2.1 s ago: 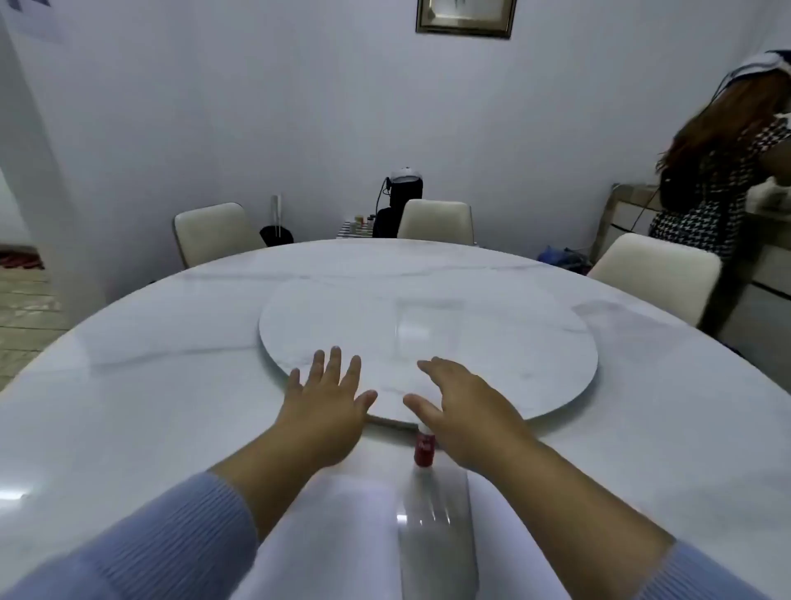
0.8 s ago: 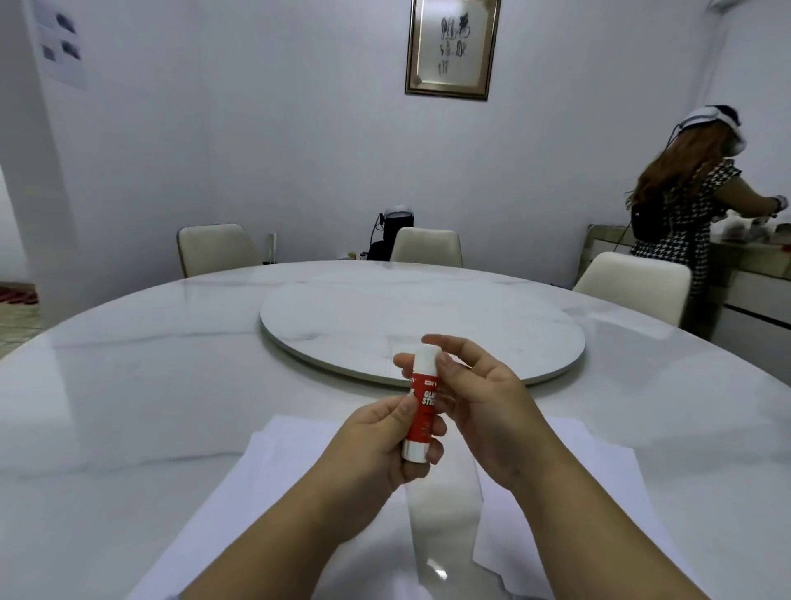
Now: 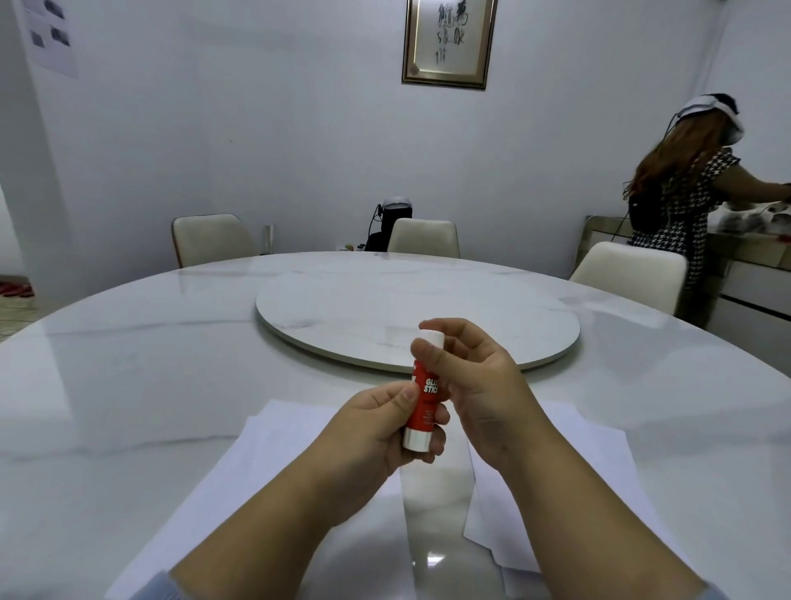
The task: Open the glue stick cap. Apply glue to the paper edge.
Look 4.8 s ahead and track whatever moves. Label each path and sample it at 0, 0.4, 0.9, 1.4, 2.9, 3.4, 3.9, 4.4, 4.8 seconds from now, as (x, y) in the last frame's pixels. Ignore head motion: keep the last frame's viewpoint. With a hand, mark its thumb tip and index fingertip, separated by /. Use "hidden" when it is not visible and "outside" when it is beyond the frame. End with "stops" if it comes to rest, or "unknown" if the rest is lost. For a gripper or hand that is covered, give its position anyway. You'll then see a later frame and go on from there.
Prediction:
red and white glue stick: (424, 398) (426, 400) (373, 362) (369, 364) (375, 356) (376, 352) (383, 352) (482, 337) (454, 355)
small white glue cap: (430, 340) (432, 343) (441, 397) hidden hidden hidden hidden (438, 396) (438, 396)
white paper sheet: (284, 464) (284, 464) (284, 464) (284, 464) (284, 464) (284, 464) (284, 464) (310, 545) (349, 553)
left hand: (418, 385)/(455, 398) (421, 388)/(455, 403) (378, 355)/(392, 356) (373, 355)/(375, 349) (368, 354)/(383, 340) (367, 352)/(385, 341) (380, 357)/(387, 339) (350, 515)/(339, 422) (399, 466)/(380, 423)
right hand: (417, 347)/(414, 328) (427, 349)/(416, 327) (431, 402)/(437, 394) (389, 392)/(395, 371) (403, 365)/(383, 428) (407, 368)/(399, 415) (431, 354)/(385, 406) (504, 336)/(494, 350) (479, 338)/(471, 353)

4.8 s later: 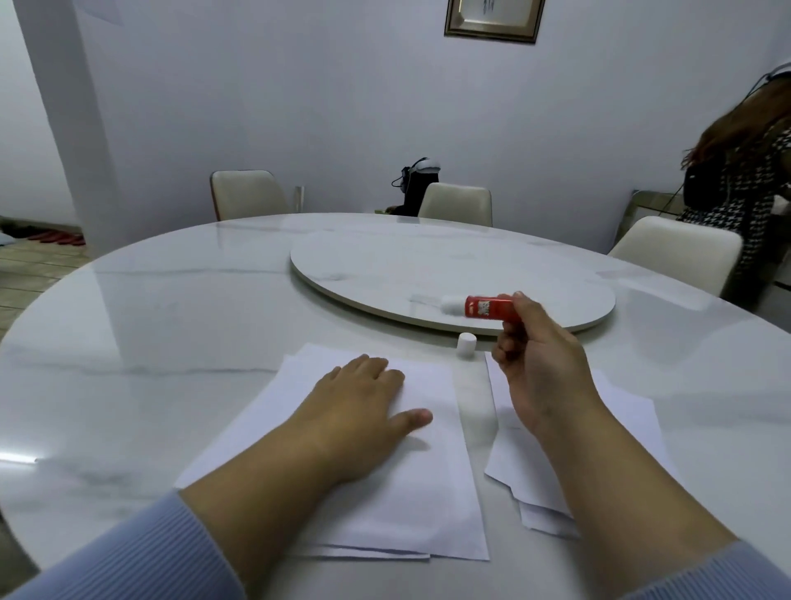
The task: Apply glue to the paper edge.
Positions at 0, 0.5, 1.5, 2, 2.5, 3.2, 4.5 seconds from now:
red and white glue stick: (487, 308) (447, 355) (540, 384) (470, 383) (480, 466) (507, 386) (526, 400)
white paper sheet: (377, 476) (377, 481) (362, 465) (407, 489) (417, 500) (359, 513) (334, 482)
left hand: (427, 407)/(409, 370) (412, 409)/(410, 365) (401, 425)/(403, 378) (431, 454)/(439, 394) (431, 458)/(436, 395) (394, 462)/(408, 397) (372, 430)/(399, 385)
right hand: (514, 293)/(505, 307) (448, 329)/(450, 346) (551, 331)/(542, 368) (470, 360)/(462, 369) (464, 416)/(468, 427) (507, 335)/(504, 367) (541, 360)/(515, 378)

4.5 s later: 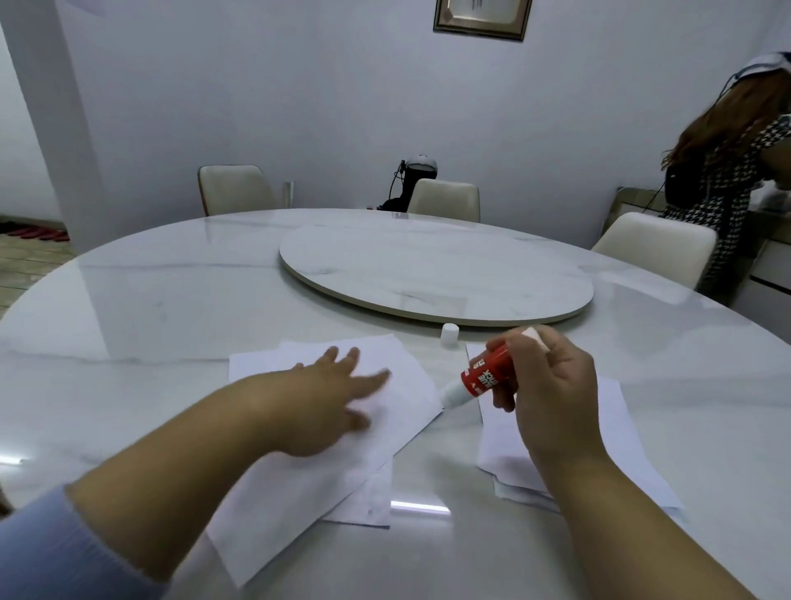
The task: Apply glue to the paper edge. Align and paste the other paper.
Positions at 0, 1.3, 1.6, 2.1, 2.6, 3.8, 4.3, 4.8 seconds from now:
red and white glue stick: (489, 370) (520, 308) (471, 284) (424, 303) stops
white paper sheet: (321, 458) (328, 430) (328, 430) (328, 430) (328, 430) (328, 430) hidden hidden
white paper sheet: (513, 439) (513, 439) (513, 439) (513, 439) (573, 441) (363, 398) (355, 424) (355, 425)
left hand: (358, 412)/(385, 370) (406, 449)/(418, 388) (408, 450)/(419, 384) (407, 451)/(416, 381) (423, 447)/(437, 383) (283, 392)/(283, 388) (259, 428)/(264, 404) (259, 435)/(264, 404)
right hand: (513, 342)/(490, 359) (545, 310)/(544, 310) (465, 301)/(481, 269) (408, 315)/(428, 296) (552, 413)/(545, 351) (446, 417)/(449, 375) (438, 451)/(442, 423) (436, 453)/(444, 426)

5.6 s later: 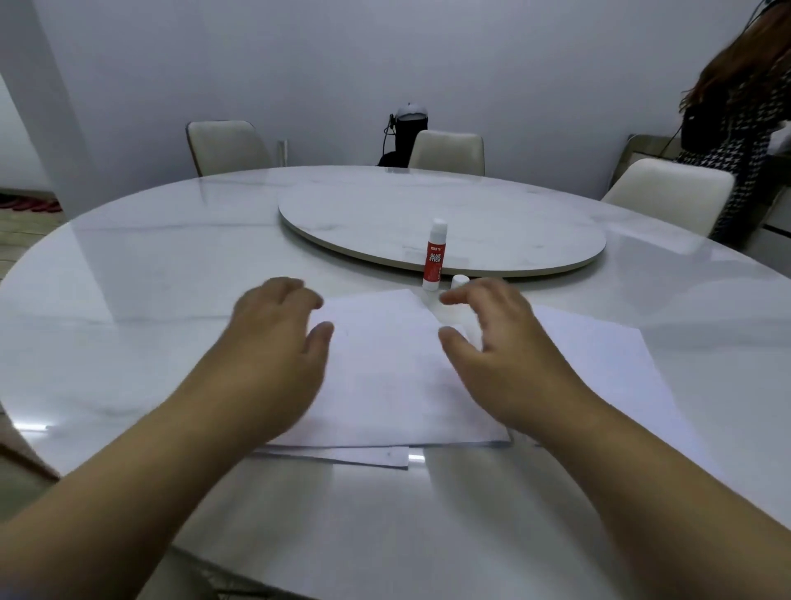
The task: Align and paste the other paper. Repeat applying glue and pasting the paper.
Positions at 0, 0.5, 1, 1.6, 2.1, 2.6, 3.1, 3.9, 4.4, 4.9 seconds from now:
red and white glue stick: (434, 256) (434, 256) (434, 256) (434, 256) (434, 256) (433, 253) (464, 248) (453, 307) (529, 252) (463, 277)
white paper sheet: (383, 384) (383, 384) (383, 384) (475, 174) (519, 230) (514, 225) stops
white paper sheet: (348, 302) (348, 302) (348, 302) (348, 302) (366, 323) (370, 349) (394, 359) (394, 359) (405, 420) (396, 408)
left hand: (324, 319)/(319, 289) (362, 359)/(354, 312) (353, 362)/(299, 306) (297, 315)/(303, 297) (338, 347)/(330, 304) (323, 352)/(335, 347) (386, 306)/(385, 297) (408, 337)/(402, 300) (429, 370)/(468, 348) (404, 350)/(410, 314)
right hand: (439, 321)/(435, 289) (398, 353)/(407, 315) (397, 354)/(437, 314) (573, 223)/(571, 186) (541, 271)/(547, 256) (411, 247)/(450, 242) (445, 250)/(462, 233) (441, 314)/(444, 298) (535, 250)/(534, 242) (457, 272)/(459, 273)

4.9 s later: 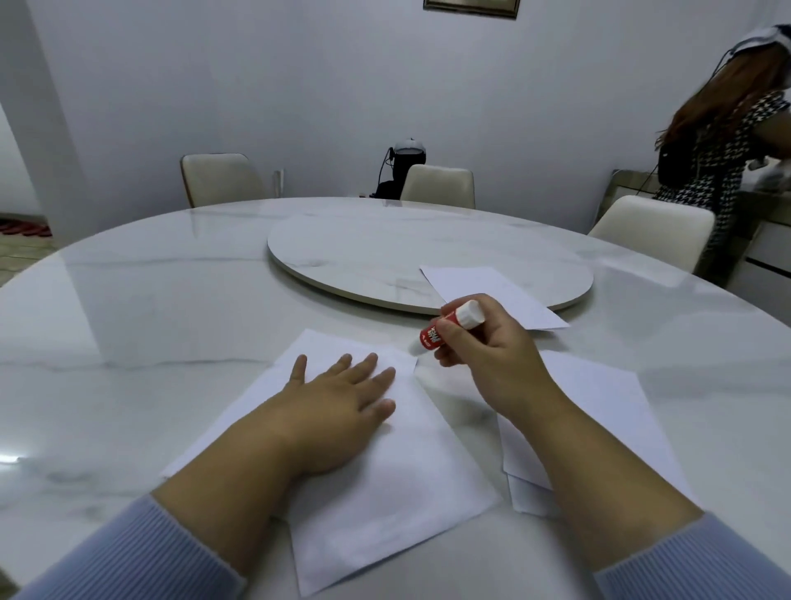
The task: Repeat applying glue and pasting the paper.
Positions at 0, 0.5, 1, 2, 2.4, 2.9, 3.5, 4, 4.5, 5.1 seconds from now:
red and white glue stick: (446, 328) (419, 347) (495, 380) (434, 351) (464, 413) (526, 315) (406, 335) (417, 365) (498, 341) (435, 343)
white paper sheet: (377, 464) (375, 472) (367, 468) (325, 431) (325, 431) (405, 479) (367, 471) (367, 471) (286, 430) (293, 402)
left hand: (387, 401)/(394, 360) (392, 404)/(381, 354) (393, 414)/(387, 356) (412, 419)/(402, 361) (414, 417)/(398, 356) (415, 383)/(409, 359) (376, 401)/(364, 349) (375, 404)/(363, 352) (317, 386)/(350, 348) (384, 427)/(423, 389)
right hand: (441, 320)/(443, 321) (411, 347)/(408, 339) (495, 363)/(479, 365) (429, 351)/(424, 345) (453, 389)/(443, 393) (536, 299)/(529, 298) (403, 341)/(394, 328) (418, 367)/(408, 363) (511, 326)/(504, 325) (434, 345)/(423, 338)

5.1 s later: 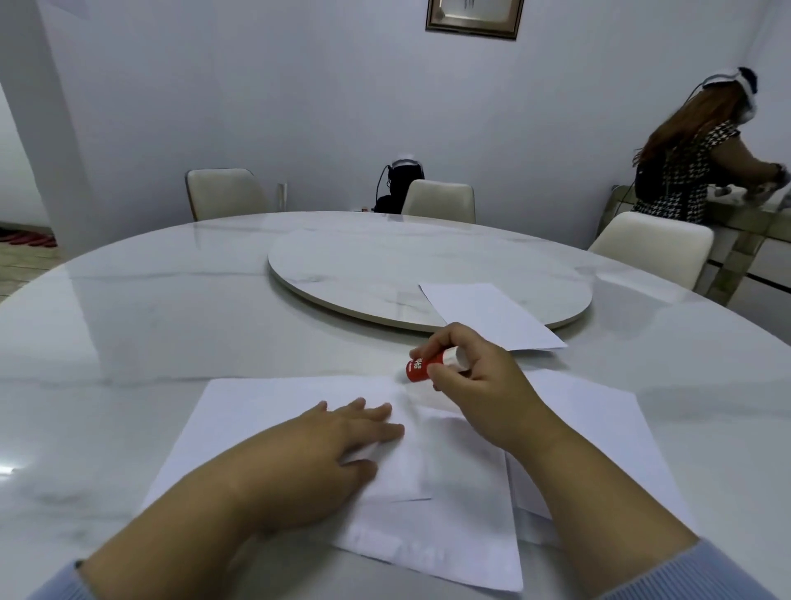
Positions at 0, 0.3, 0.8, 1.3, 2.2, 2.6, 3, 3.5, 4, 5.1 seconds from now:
red and white glue stick: (429, 366) (422, 381) (503, 302) (436, 333) (427, 333) stops
white paper sheet: (284, 427) (275, 441) (275, 441) (275, 441) (275, 441) (275, 441) (275, 441) (275, 441) hidden hidden
white paper sheet: (599, 433) (599, 433) (599, 433) (599, 433) (696, 474) (481, 366) (326, 373) (341, 424) (339, 442) (341, 450)
right hand: (430, 366)/(418, 358) (423, 380)/(413, 376) (490, 329)/(521, 317) (418, 355)/(438, 331) (672, 417)/(688, 398) (532, 313)/(554, 307) (459, 359)/(465, 346) (426, 446)/(419, 417) (415, 454)/(412, 428) (420, 442)/(438, 390)

